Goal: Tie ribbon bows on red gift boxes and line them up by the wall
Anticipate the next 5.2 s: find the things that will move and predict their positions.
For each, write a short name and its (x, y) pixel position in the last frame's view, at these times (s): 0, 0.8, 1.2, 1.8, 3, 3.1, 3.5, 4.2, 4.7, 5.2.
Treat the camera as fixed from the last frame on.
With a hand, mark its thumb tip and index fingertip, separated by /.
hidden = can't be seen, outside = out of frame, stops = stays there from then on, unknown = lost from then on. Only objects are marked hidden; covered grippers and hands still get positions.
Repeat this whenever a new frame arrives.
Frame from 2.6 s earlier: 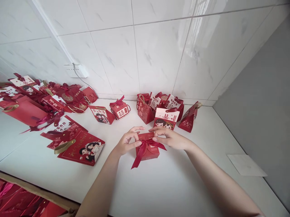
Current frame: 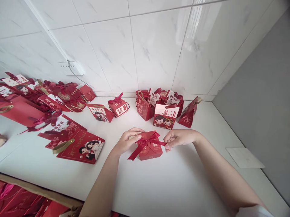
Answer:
left hand: (141, 135)/(139, 143) (143, 137)/(138, 144) (143, 136)/(136, 145) (139, 132)/(137, 133) (138, 149)/(134, 155) (138, 150)/(134, 157) (145, 135)/(146, 132) (151, 141)/(152, 141) (142, 137)/(141, 137) (143, 140)/(139, 140)
right hand: (168, 149)/(173, 151) (154, 138)/(158, 142) (154, 137)/(158, 143) (155, 136)/(160, 143) (156, 137)/(162, 143) (155, 136)/(163, 142) (157, 135)/(162, 140) (156, 133)/(162, 138) (163, 136)/(167, 140) (160, 136)/(165, 140)

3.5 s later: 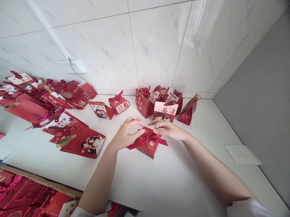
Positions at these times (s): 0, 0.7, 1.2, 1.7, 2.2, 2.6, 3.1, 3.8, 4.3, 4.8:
small red gift box with ribbon bow: (148, 142) (150, 142) (147, 139) (146, 140) (146, 139) (146, 139) (146, 139) (146, 139) (146, 139) (141, 124)
left hand: (143, 131)/(144, 128) (149, 137)/(150, 137) (140, 133)/(140, 133) (142, 136)/(138, 136) (143, 130)/(135, 137) (143, 130)/(134, 137) (143, 130)/(142, 137) (147, 138)/(147, 132) (137, 155)/(142, 121) (140, 134)/(134, 116)
right hand: (154, 132)/(160, 136) (154, 130)/(160, 134) (161, 132)/(164, 137) (158, 132)/(163, 137) (158, 136)/(160, 142) (158, 138)/(162, 144) (161, 122)/(157, 122) (153, 130)/(158, 137) (156, 121)/(153, 123) (154, 135)/(153, 116)

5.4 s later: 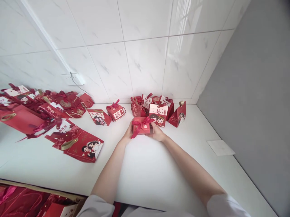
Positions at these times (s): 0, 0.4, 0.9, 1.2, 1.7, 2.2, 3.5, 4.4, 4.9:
small red gift box with ribbon bow: (142, 126) (140, 124) (138, 124) (143, 126) (139, 125) (140, 125) (122, 119) (138, 130) (136, 133)
left hand: (141, 135)/(136, 118) (138, 133)/(136, 119) (130, 124)/(135, 122) (133, 124)/(138, 123) (132, 125)/(139, 125) (134, 123)/(140, 122) (117, 123)/(130, 118) (131, 127)/(133, 122) (124, 122)/(125, 127)
right hand: (146, 135)/(146, 121) (145, 134)/(146, 119) (149, 126)/(146, 119) (148, 127)/(147, 120) (148, 126)/(147, 116) (148, 124)/(146, 119) (147, 126)/(142, 128) (147, 130)/(145, 120) (148, 127)/(149, 136)

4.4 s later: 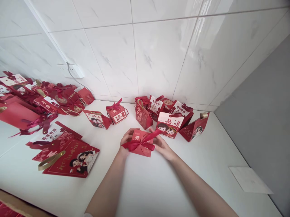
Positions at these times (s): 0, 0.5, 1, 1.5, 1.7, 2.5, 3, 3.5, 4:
small red gift box with ribbon bow: (141, 143) (139, 144) (141, 137) (147, 143) (149, 144) (143, 149) (142, 145) stops
left hand: (134, 137)/(137, 130) (125, 129)/(126, 134) (125, 133)/(125, 132) (133, 134)/(133, 135) (144, 140)/(145, 138) (141, 142)/(141, 142) (140, 139)/(140, 139) (140, 139)/(135, 139) (135, 137)/(133, 143)
right hand: (153, 145)/(151, 129) (155, 140)/(155, 152) (157, 144)/(154, 129) (162, 134)/(155, 131) (159, 135)/(157, 126) (156, 138)/(158, 137) (152, 150)/(155, 148) (156, 157)/(158, 153) (156, 170)/(150, 170)

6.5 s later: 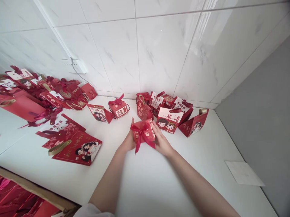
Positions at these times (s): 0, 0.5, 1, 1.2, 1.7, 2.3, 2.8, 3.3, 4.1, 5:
small red gift box with ribbon bow: (143, 132) (146, 131) (146, 130) (145, 129) (149, 125) (137, 126) (129, 120) (129, 120) (141, 127) (136, 122)
right hand: (149, 142)/(151, 124) (150, 140)/(157, 120) (150, 140)/(156, 120) (150, 140)/(155, 121) (152, 138)/(161, 119) (147, 147)/(148, 129) (153, 136)/(155, 123) stops

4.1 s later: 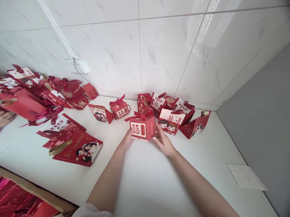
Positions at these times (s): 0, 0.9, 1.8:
small red gift box with ribbon bow: (142, 128) (137, 122) (137, 132)
left hand: (134, 128)/(140, 126) (126, 125)/(140, 125) (119, 121)/(123, 121)
right hand: (154, 138)/(156, 124) (154, 137)/(155, 125) (160, 130)/(154, 133)

